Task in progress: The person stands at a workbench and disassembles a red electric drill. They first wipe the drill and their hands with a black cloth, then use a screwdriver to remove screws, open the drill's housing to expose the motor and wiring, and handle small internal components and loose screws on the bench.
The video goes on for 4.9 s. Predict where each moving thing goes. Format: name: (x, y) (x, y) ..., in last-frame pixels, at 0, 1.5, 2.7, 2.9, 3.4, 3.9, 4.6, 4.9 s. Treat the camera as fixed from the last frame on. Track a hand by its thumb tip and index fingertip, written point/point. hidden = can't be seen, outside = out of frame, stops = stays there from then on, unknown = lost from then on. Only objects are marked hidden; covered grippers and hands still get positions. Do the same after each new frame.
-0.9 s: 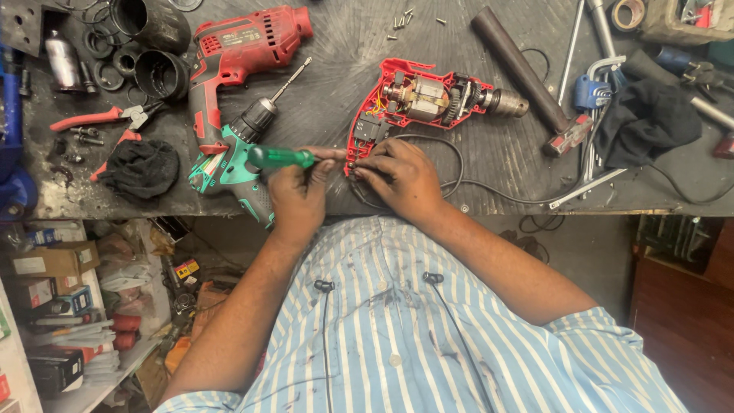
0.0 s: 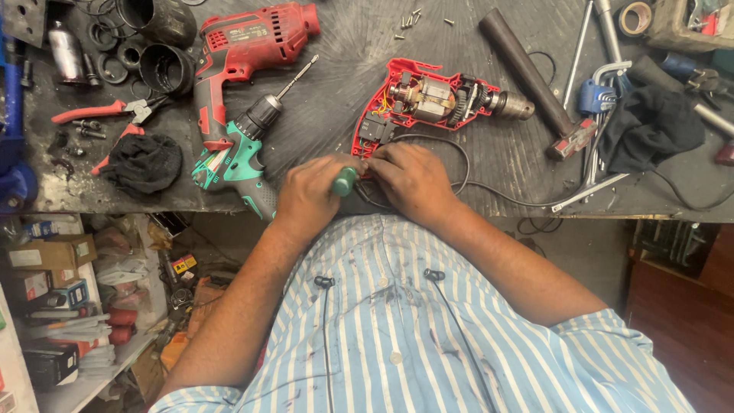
green-handled screwdriver: (345, 180) hidden hidden hidden hidden (368, 177) (374, 172) (377, 170)
left hand: (341, 176)/(357, 165) (355, 179)/(347, 144) (352, 181)/(346, 150) (352, 182)/(350, 149) (342, 204)/(377, 192) (375, 216)/(372, 173) (363, 227)/(362, 183) (336, 151)/(344, 140)
right hand: (376, 177)/(369, 164) (332, 213)/(345, 210) (323, 200)/(331, 201) (326, 207)/(336, 208) (346, 180)/(329, 152) (366, 181)/(370, 164) (365, 183)/(364, 169) (365, 169)/(360, 164)

